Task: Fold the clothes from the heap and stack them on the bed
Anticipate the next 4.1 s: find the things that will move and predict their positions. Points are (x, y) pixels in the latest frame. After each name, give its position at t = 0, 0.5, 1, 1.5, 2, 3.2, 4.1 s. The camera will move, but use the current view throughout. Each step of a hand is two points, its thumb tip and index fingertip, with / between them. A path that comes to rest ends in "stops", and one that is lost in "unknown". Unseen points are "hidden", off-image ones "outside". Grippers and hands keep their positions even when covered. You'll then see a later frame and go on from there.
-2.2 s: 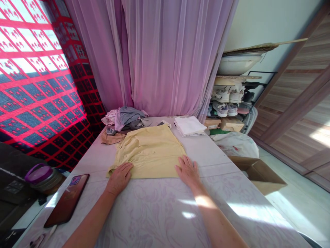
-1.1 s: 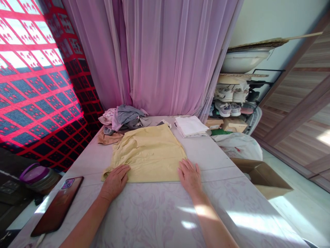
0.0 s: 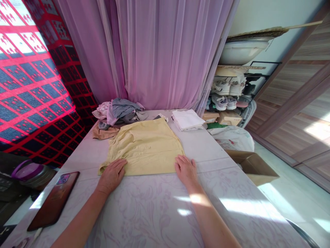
left hand: (124, 168)/(127, 163) (122, 166)/(125, 159) (102, 164)/(105, 157) (108, 164)/(109, 156) (131, 172)/(132, 164) (145, 172)/(145, 161) (157, 169)/(155, 159)
right hand: (177, 163)/(174, 160) (185, 152)/(181, 149) (181, 151)/(181, 151) (182, 154)/(184, 152) (183, 156)/(184, 152) (160, 168)/(160, 158) (173, 166)/(174, 157)

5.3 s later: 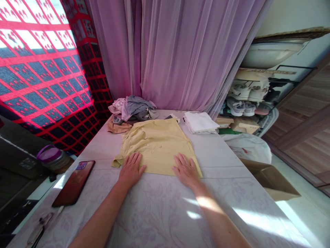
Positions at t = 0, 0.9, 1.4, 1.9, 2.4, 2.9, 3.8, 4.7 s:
yellow garment with straps: (157, 147) (158, 147) (158, 147) (158, 147) (158, 147) (159, 149) (161, 152) (162, 151)
left hand: (145, 165)/(142, 155) (144, 165)/(142, 155) (145, 165)/(142, 155) (144, 166)/(142, 156) (144, 166)/(142, 156) (138, 142)/(139, 143) (149, 132)/(152, 133) (154, 136)/(158, 130)
right hand: (175, 166)/(175, 157) (184, 166)/(183, 158) (185, 166)/(183, 158) (184, 166)/(183, 158) (184, 166)/(183, 158) (189, 162)/(186, 158) (191, 147)/(189, 140) (188, 116)/(186, 116)

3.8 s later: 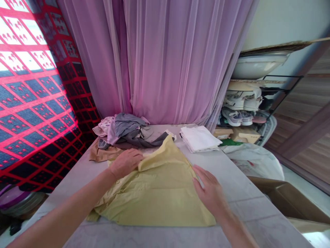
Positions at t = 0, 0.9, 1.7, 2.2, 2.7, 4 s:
left hand: (140, 160)/(144, 160) (146, 164)/(151, 155) (128, 159)/(128, 162) (129, 164)/(126, 168) (124, 171)/(118, 167) (151, 171)/(147, 162)
right hand: (194, 177)/(190, 165) (185, 135)/(182, 134) (192, 159)/(188, 158) (193, 176)/(187, 175) (196, 179)/(190, 180) (176, 165)/(177, 159)

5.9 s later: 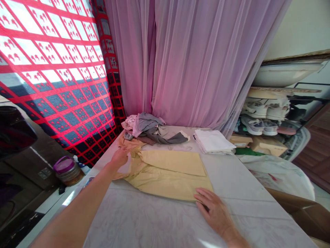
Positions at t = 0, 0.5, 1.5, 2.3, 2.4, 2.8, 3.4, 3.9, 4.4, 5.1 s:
left hand: (125, 155)/(132, 148) (128, 146)/(129, 139) (161, 170)/(159, 161) (160, 171)/(159, 162) (160, 170)/(159, 162) (161, 170)/(158, 162) (161, 170)/(159, 162) (161, 171)/(159, 162) (161, 171)/(160, 161) (158, 159)/(157, 157)
right hand: (198, 201)/(194, 196) (198, 201)/(194, 196) (193, 177)/(190, 170) (206, 179)/(201, 177) (207, 179)/(201, 177) (208, 179)/(202, 175) (207, 179)/(202, 176) (207, 179)/(202, 176) (201, 171)/(203, 167) (170, 156)/(170, 151)

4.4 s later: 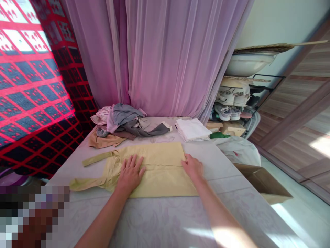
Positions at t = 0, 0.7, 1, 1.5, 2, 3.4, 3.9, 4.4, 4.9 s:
left hand: (144, 168)/(142, 158) (139, 155)/(138, 153) (138, 154)/(133, 147) (139, 156)/(135, 149) (147, 172)/(144, 162) (128, 183)/(127, 172) (128, 183)/(128, 172) (90, 176)/(89, 168) (72, 176)/(75, 177)
right hand: (184, 160)/(185, 156) (152, 151)/(152, 144) (153, 152)/(155, 145) (163, 154)/(165, 148) (176, 166)/(176, 158) (151, 177)/(152, 166) (145, 178)/(147, 167) unknown

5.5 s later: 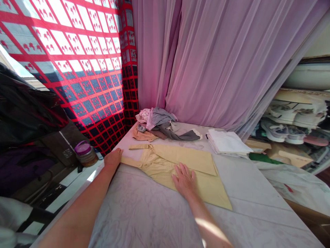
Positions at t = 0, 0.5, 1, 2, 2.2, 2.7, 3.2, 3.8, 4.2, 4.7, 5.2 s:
left hand: (122, 151)/(120, 154) (142, 164)/(140, 156) (154, 153)/(152, 146) (164, 157)/(163, 152) (169, 165)/(168, 156) (169, 166)/(167, 157) (169, 166)/(167, 157) (168, 165)/(166, 157) (167, 165)/(166, 157) (159, 169)/(158, 161) (152, 166)/(153, 162)

